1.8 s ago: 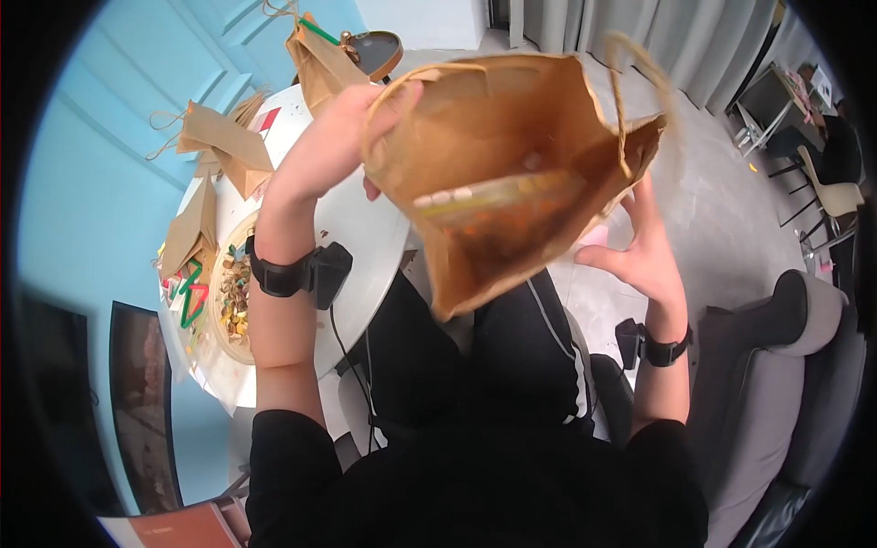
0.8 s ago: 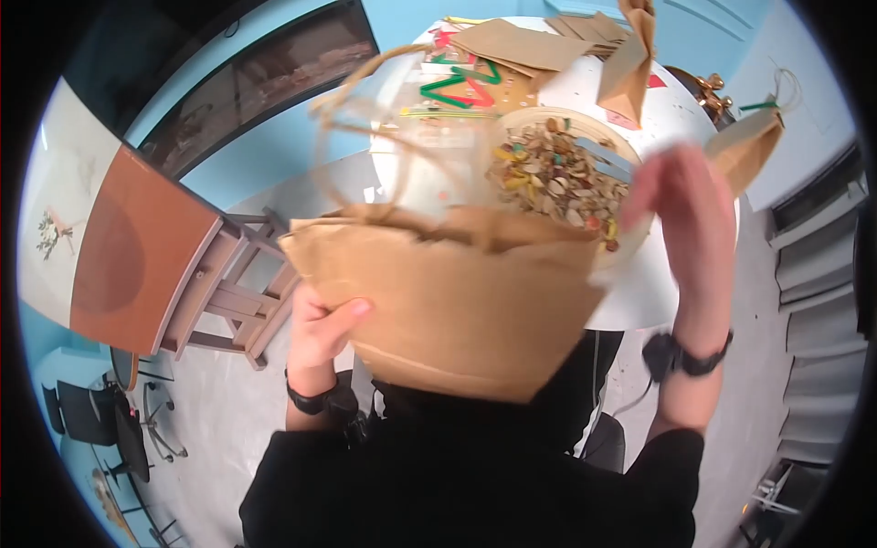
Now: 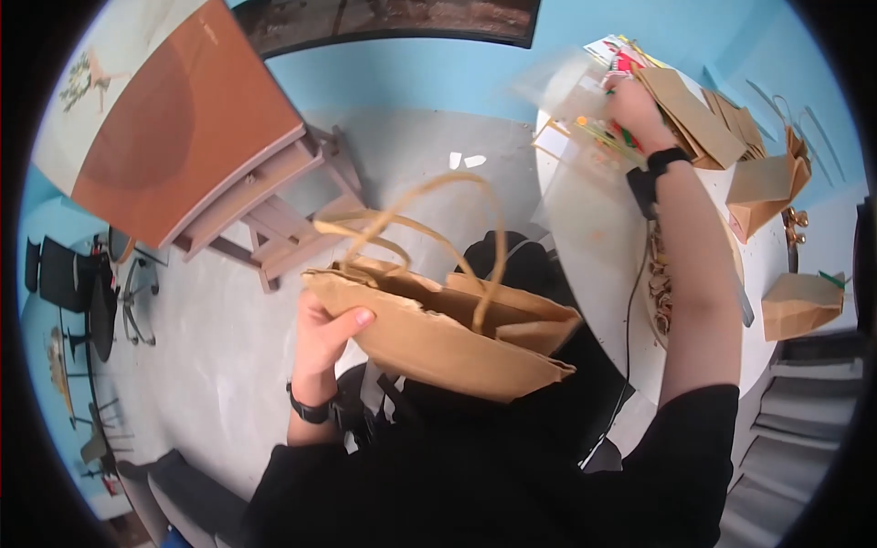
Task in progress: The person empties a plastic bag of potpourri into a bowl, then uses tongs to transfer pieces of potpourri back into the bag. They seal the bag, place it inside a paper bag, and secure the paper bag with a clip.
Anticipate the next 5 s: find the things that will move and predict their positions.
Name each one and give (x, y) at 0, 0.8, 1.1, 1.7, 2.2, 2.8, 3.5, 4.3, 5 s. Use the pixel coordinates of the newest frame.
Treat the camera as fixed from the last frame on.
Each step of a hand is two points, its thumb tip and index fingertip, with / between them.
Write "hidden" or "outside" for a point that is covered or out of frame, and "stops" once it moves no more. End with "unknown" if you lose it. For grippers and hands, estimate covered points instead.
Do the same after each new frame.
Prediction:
brown paper bag: (438, 329) (552, 343) (588, 379) (785, 335) (799, 246) (791, 254) stops
green sealing clip: (623, 133) (689, 347) (671, 401) (842, 307) (830, 234) (821, 227) stops
clear zip bag with green and yellow seal: hidden hidden hidden hidden hidden hidden (599, 180) (625, 229) (614, 367)
left hand: (367, 314)/(366, 287) (552, 357)/(554, 327) (631, 393)/(638, 375) unknown
right hand: (613, 94)/(607, 85) (734, 398)/(753, 355) (707, 420)/(732, 393) unknown

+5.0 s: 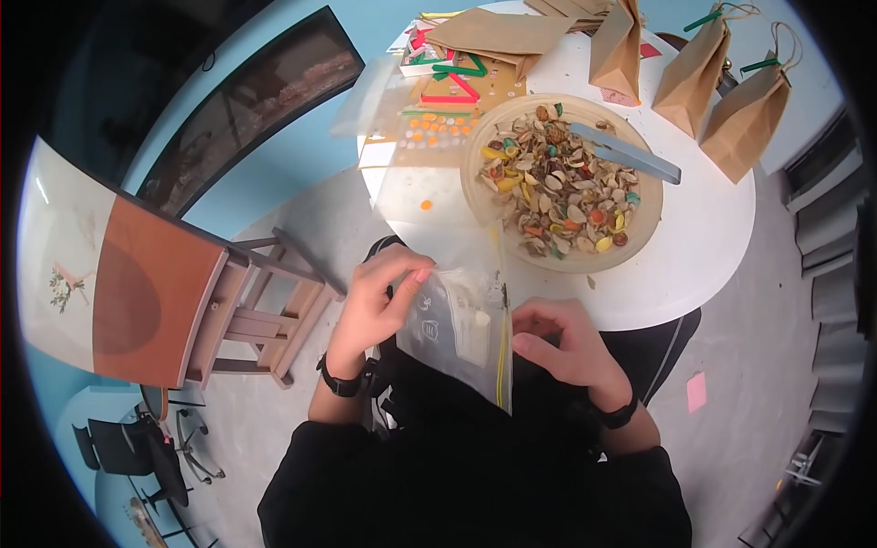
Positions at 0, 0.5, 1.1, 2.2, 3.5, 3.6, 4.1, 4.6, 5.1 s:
clear zip bag with green and yellow seal: (459, 322) (482, 334) (471, 348) (502, 70) (486, 91) (487, 94) (513, 113) (524, 122) (532, 140)
metal tongs: (625, 152) (625, 152) (625, 152) (624, 153) (651, 107) (652, 124) (674, 161) (646, 184) (654, 172)
left hand: (423, 272)/(428, 268) (436, 311)/(425, 293) (415, 357)/(393, 364) (450, 46)/(456, 26) (457, 69)/(463, 57) (460, 70)/(465, 58) (488, 83)/(492, 72) (503, 95)/(507, 83) (516, 119)/(517, 112)
right hand: (514, 339)/(508, 334) (510, 342)/(515, 347) (528, 365)/(534, 370) (668, 143)/(678, 147) (663, 85)/(658, 100) (660, 98)/(655, 112) (684, 129)/(681, 147) (646, 155)/(645, 165) (660, 147)/(649, 140)

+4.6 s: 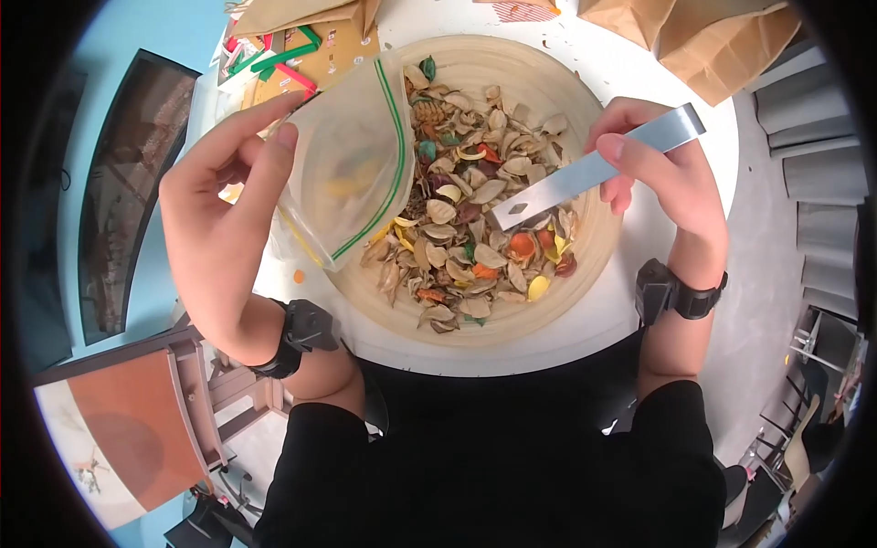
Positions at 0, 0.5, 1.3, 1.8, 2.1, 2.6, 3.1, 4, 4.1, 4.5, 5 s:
clear zip bag with green and yellow seal: (347, 162) (373, 189) (350, 177) (346, 178) (351, 182) (361, 183) (349, 171) (347, 172) (347, 171) (346, 168) (345, 162)
metal tongs: (598, 167) (611, 159) (624, 112) (639, 110) (583, 147) (575, 158) (576, 114) (548, 150) (569, 140) (546, 134) (556, 128)
left hand: (288, 138)/(291, 105) (329, 168)/(331, 143) (294, 148)/(297, 129) (290, 152)/(294, 131) (296, 147)/(299, 130) (314, 151)/(315, 133) (293, 138)/(297, 122) (295, 136)/(297, 119) (299, 137)/(301, 121) (292, 134)/(297, 115) (293, 129)/(299, 116)
right hand: (599, 144)/(595, 152) (629, 135)/(603, 118) (649, 88)/(635, 106) (662, 84)/(648, 105) (600, 117)/(582, 132) (589, 133)/(570, 134) (624, 118)/(586, 80) (555, 137)/(539, 131) (579, 124)/(559, 120) (590, 139)/(561, 88) (569, 113)/(554, 105)

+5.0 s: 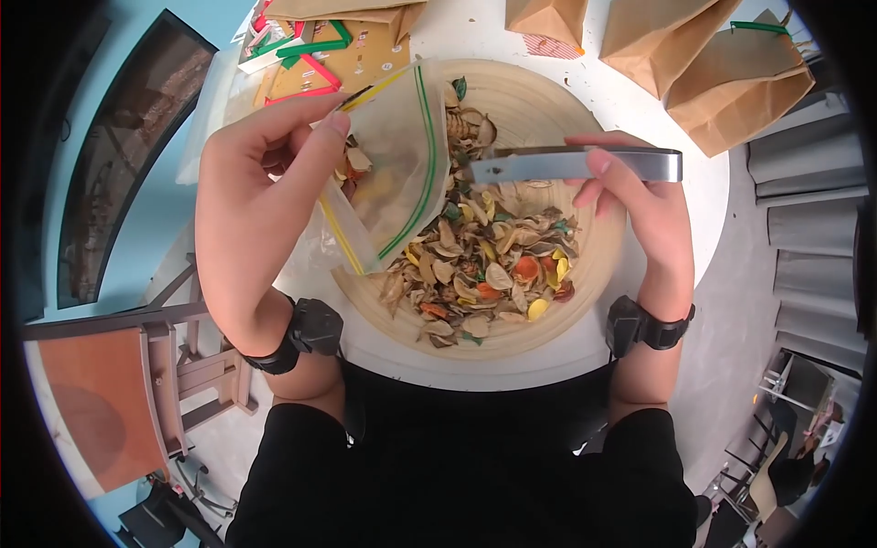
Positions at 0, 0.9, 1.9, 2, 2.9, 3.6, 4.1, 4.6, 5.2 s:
clear zip bag with green and yellow seal: (384, 167) (336, 144) (257, 202) (262, 200) (372, 171) (379, 166) (388, 172) stops
metal tongs: (575, 166) (610, 147) (595, 197) (593, 202) (598, 159) (633, 122) (588, 148) (572, 172) (594, 162)
left hand: (340, 123)/(342, 111) (261, 120)/(272, 91) (172, 156)/(190, 127) (177, 150)/(196, 123) (315, 129)/(325, 102) (327, 121)/(333, 106) (338, 123)/(345, 110) stops
right hand: (592, 156)/(576, 145) (637, 170)/(621, 125) (536, 308)/(542, 248) (622, 221)/(613, 166) (616, 141)/(597, 143) (673, 118)/(645, 108) (598, 137)/(582, 132) (614, 162)/(594, 131) (608, 146)/(589, 152)

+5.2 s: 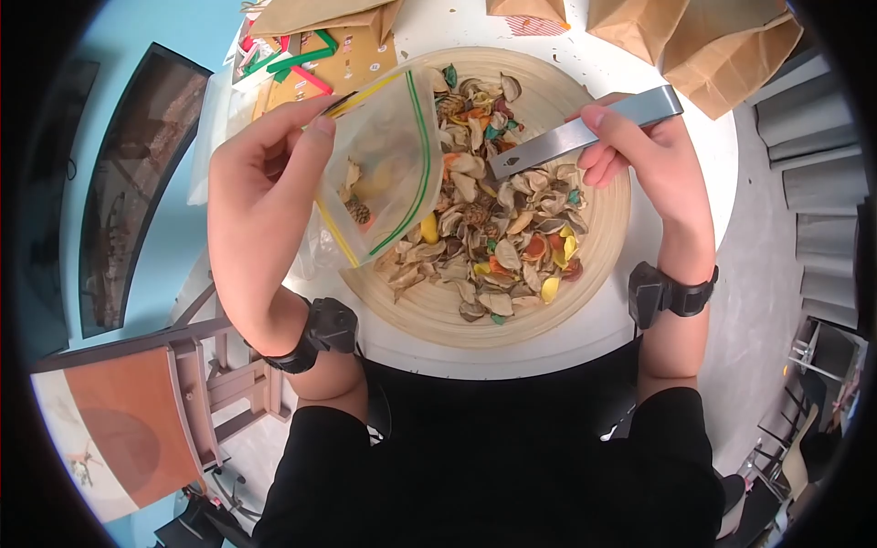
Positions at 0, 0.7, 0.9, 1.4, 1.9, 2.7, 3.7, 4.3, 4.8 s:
clear zip bag with green and yellow seal: (380, 164) (369, 163) (362, 160) (375, 163) (333, 153) (310, 146) (355, 161) (358, 166) (362, 166)
metal tongs: (584, 132) (639, 97) (644, 118) (595, 119) (582, 122) (587, 220) (580, 132) (622, 90) (570, 120)
left hand: (326, 126)/(332, 109) (308, 123)/(314, 110) (299, 120)/(307, 109) (322, 122)/(328, 112) (253, 123)/(265, 112) (234, 122)/(244, 112) (301, 123)/(311, 113) (305, 126)/(313, 117) (316, 120)/(324, 111)
right hand: (595, 113)/(578, 122) (665, 80)/(650, 86) (667, 81)/(654, 100) (609, 98)/(589, 104) (585, 133)/(570, 101) (572, 238)/(568, 205) (594, 113)/(572, 123) (664, 77)/(634, 80) (588, 102)/(569, 109)

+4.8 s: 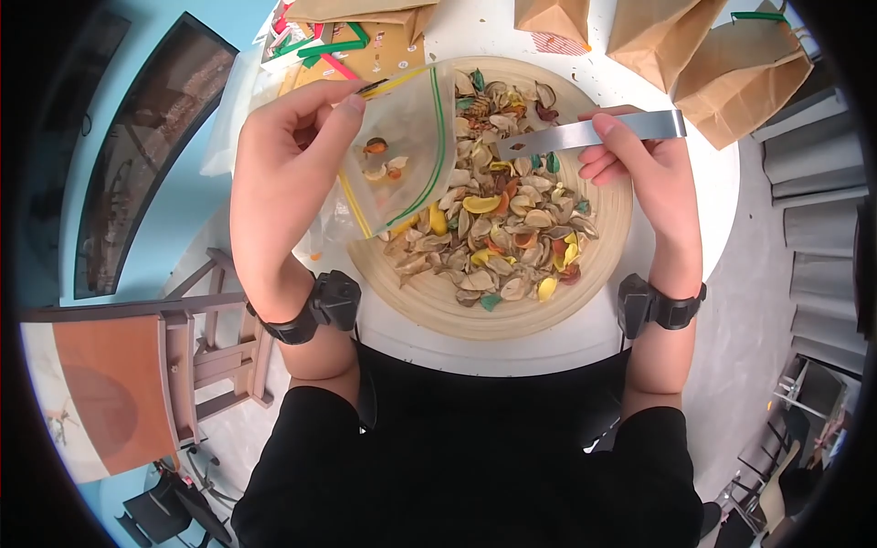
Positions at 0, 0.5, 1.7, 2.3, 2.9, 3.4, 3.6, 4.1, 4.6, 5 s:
clear zip bag with green and yellow seal: (395, 151) (401, 145) (253, 152) (343, 167) (333, 138) (345, 146) (356, 145) (328, 144) (331, 147) (317, 147)
metal tongs: (589, 134) (604, 119) (623, 73) (578, 110) (594, 50) (578, 109) (586, 104) (546, 46) (557, 62) (488, 40)
left hand: (359, 100)/(364, 95) (366, 97)/(370, 91) (165, 142)/(175, 123) (299, 129)/(301, 108) (270, 111)/(283, 100) (289, 112)/(298, 97) (303, 109)/(307, 99) (266, 113)/(277, 102) (275, 111)/(290, 101) (258, 112)/(272, 103)
right hand: (608, 119)/(589, 124) (630, 105)/(599, 101) (651, 54)/(635, 63) (597, 87)/(583, 100) (639, 38)/(608, 44) (595, 89)/(587, 103) (609, 80)/(596, 93) (570, 18)/(570, 32) (572, 30)/(569, 43) (491, 18)/(507, 21)

